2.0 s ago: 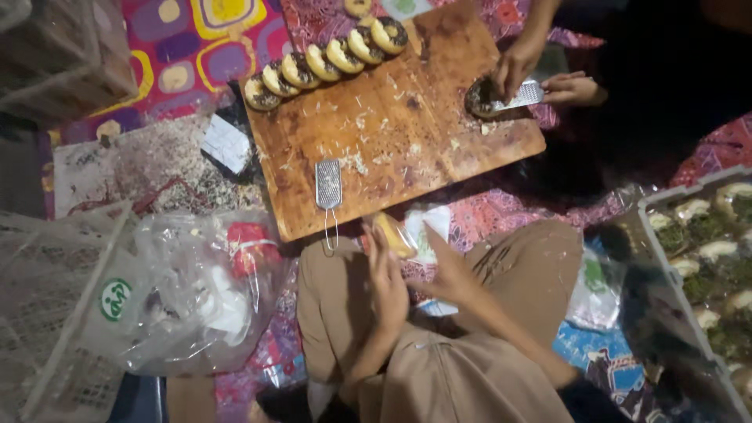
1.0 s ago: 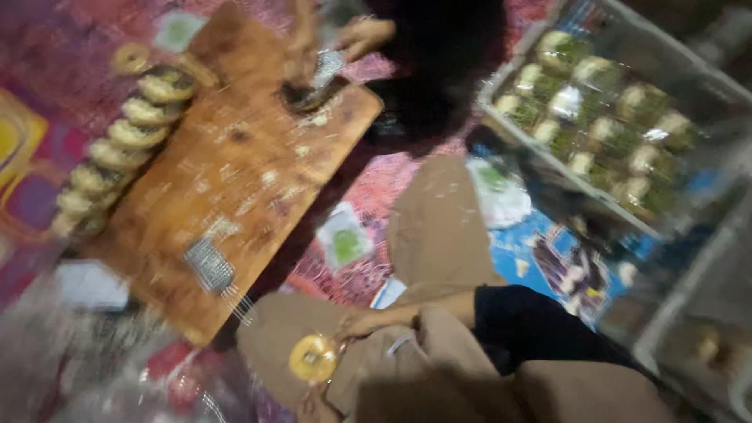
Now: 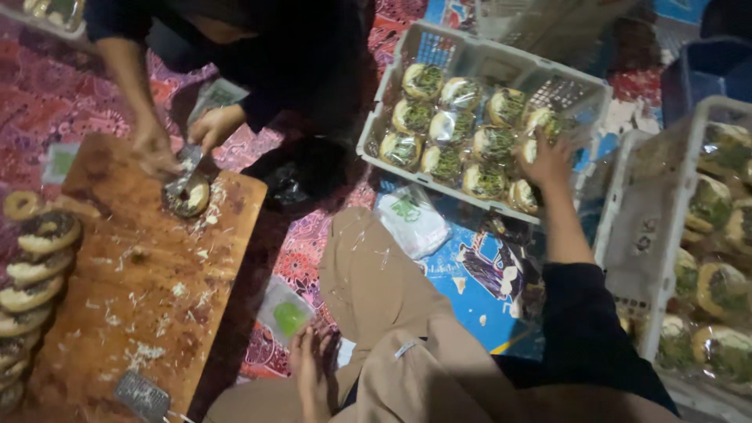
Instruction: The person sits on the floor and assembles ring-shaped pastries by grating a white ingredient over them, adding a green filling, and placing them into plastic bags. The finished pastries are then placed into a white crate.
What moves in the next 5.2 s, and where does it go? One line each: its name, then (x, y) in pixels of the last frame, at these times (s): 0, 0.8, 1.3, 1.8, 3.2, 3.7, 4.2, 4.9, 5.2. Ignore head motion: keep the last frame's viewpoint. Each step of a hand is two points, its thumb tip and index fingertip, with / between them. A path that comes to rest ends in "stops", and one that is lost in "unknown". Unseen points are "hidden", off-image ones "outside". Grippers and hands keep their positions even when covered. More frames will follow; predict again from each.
clear pastry bag with green logo: (286, 313) (286, 313) (287, 321) (282, 332) (287, 393) (287, 395) (295, 388) (297, 390) outside
left hand: (310, 330)/(311, 323) outside (282, 366)/(275, 361) (286, 366)/(264, 352) (256, 415)/(245, 418) (250, 422)/outside (275, 410)/(262, 409) (253, 403)/(249, 398) outside
right hand: (522, 152)/(543, 127) (280, 323)/(272, 309) (304, 341)/(300, 338) (293, 353)/(265, 335) (244, 419)/(221, 400) (246, 415)/(223, 400) (278, 396)/(252, 381) (264, 388)/(251, 381) (250, 317)/(249, 305)

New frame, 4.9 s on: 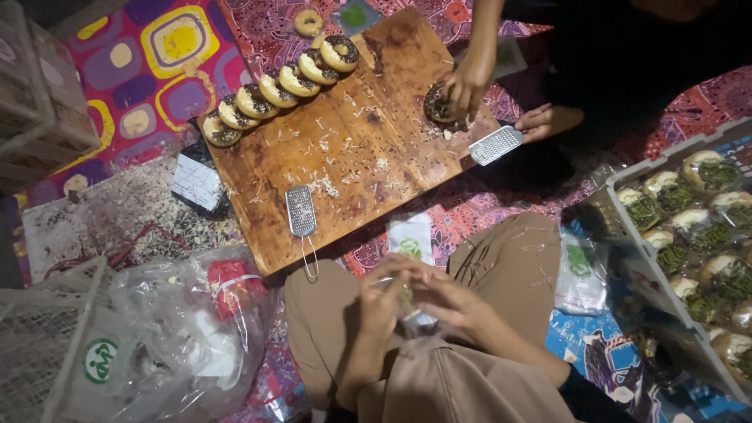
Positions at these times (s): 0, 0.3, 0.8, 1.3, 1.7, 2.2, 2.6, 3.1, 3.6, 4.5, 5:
ring pastry with chocolate and grated cheese: (443, 103) (443, 103) (443, 103) (443, 103) (443, 103) (440, 103) (424, 119) (372, 220) (367, 229) (359, 221) (363, 226)
clear pastry bag with green logo: (405, 296) (334, 290) (335, 279) (326, 279) (329, 280) (328, 282) (320, 250) (324, 210) (312, 217) (344, 218) (356, 226)
left hand: (403, 274)/(405, 268) (313, 274)/(323, 264) (312, 279)/(323, 266) (304, 278)/(316, 265) (307, 278)/(319, 266) (306, 280)/(320, 264) (295, 245)/(305, 232) (292, 216)/(304, 203) (310, 227)/(294, 206) (362, 233)/(372, 200) (362, 230)/(376, 207)
right hand: (420, 272)/(403, 258) (422, 217)/(426, 208) (421, 151)/(436, 129) (446, 135)/(456, 121) (465, 112)/(471, 100) (451, 116)/(474, 76) (421, 141)/(449, 79) (375, 242)/(400, 173) (367, 254)/(393, 183) (363, 248)/(385, 181) (369, 256)/(386, 185)

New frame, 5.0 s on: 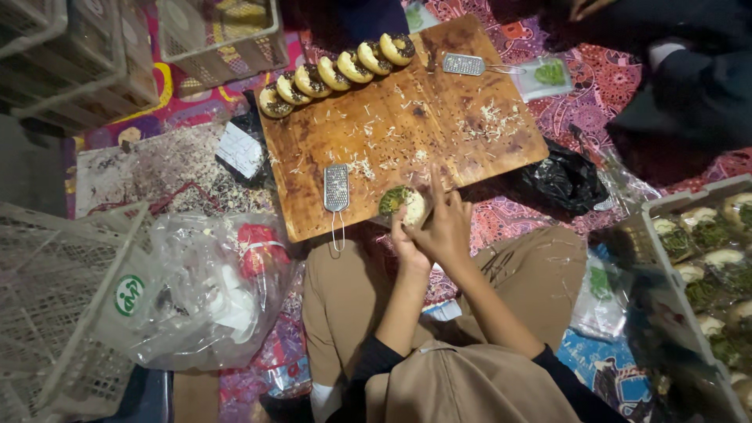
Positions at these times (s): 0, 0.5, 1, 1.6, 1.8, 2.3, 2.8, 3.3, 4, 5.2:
ring pastry with chocolate and grated cheese: (403, 207) (403, 207) (402, 204) (423, 199) (416, 200) (418, 213) (419, 215) (445, 252) (449, 275) (381, 244)
clear pastry bag with green logo: (397, 204) (397, 206) (397, 205) (418, 200) (411, 201) (415, 214) (419, 216) (444, 252) (448, 271) (381, 244)
left hand: (401, 211)/(417, 193) (401, 209)/(413, 184) (406, 209)/(422, 185) (432, 210)/(442, 203) (422, 209)/(430, 196) (408, 211)/(420, 190) (415, 211)/(431, 193) (447, 266)/(432, 247) (435, 258)/(441, 243) (382, 258)/(374, 231)
right hand: (406, 233)/(435, 168) (468, 199)/(449, 191) (453, 210)/(434, 198) (455, 214)/(441, 204) (456, 215)/(443, 205) (489, 192)/(467, 177) (428, 221)/(409, 198) (448, 258)/(448, 249) (471, 244)/(471, 231) (448, 273)/(462, 219)

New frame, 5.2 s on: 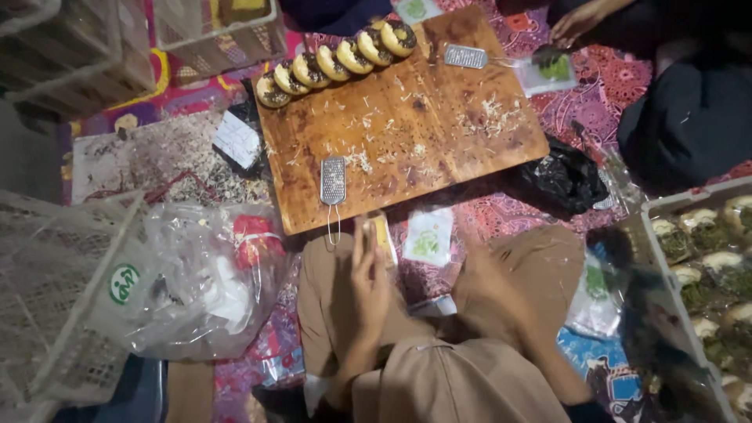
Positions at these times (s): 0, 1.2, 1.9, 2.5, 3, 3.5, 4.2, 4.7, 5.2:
ring pastry with chocolate and grated cheese: (381, 240) (352, 308) (523, 313) outside outside outside hidden hidden hidden
clear pastry bag with green logo: (381, 240) (352, 308) (523, 313) outside outside outside hidden hidden hidden
metal grater with wire handle: (333, 182) (333, 182) (333, 182) (333, 182) (333, 182) (333, 182) (333, 182) (346, 177) (444, 156)
left hand: (382, 253)/(373, 226) (334, 327)/(332, 331) (495, 314)/(503, 307) (449, 249)/(448, 247) (442, 247)/(445, 248) (429, 250)/(433, 252) (370, 281)/(364, 273) (353, 282)/(326, 269) (351, 280)/(329, 265)
right hand: (448, 270)/(463, 216) (376, 303)/(375, 305) (528, 323)/(536, 298) outside outside outside (444, 262)/(443, 246) (355, 217)/(355, 227) (454, 203)/(454, 194)

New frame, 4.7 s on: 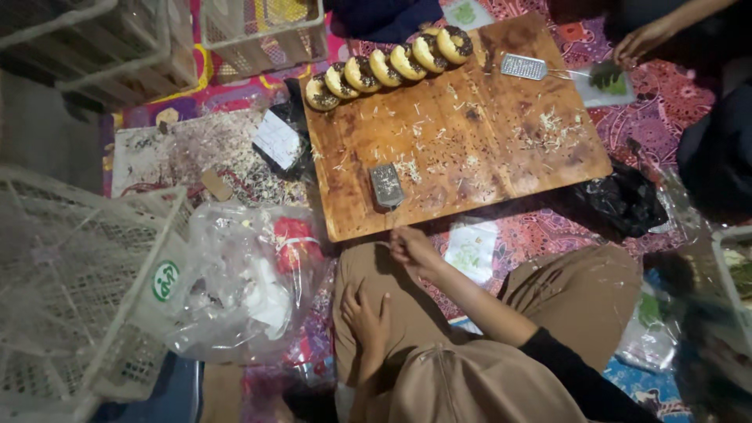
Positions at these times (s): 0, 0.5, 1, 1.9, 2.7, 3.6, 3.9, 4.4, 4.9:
metal grater with wire handle: (387, 186) (490, 171) (526, 165) (528, 187) (466, 302) (628, 212) stops
right hand: (395, 228)/(393, 238) (498, 221)/(499, 211) (516, 210)/(518, 202) (529, 232)/(521, 244) (500, 319)/(503, 316) (522, 285)/(526, 277) (467, 301)/(469, 298) (481, 244)/(484, 241) (528, 219)/(528, 223)

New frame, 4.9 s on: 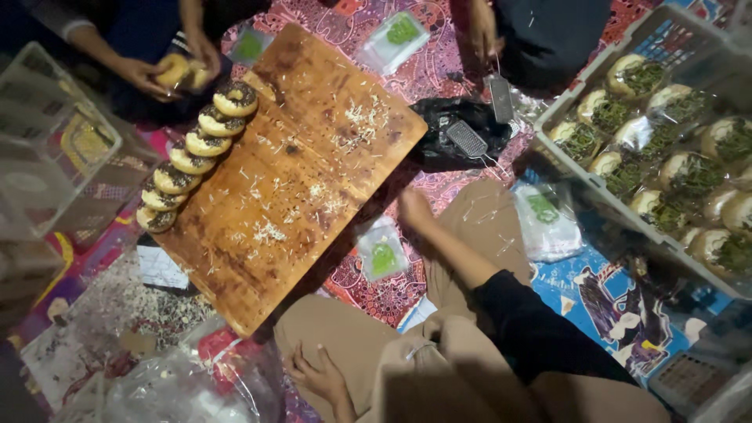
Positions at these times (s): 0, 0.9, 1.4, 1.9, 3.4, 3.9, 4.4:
right hand: (401, 198)/(404, 200) (409, 168)/(402, 146) (457, 139)/(462, 136) (468, 173)/(489, 143) (381, 354)/(392, 347) outside (381, 377)/(367, 361)

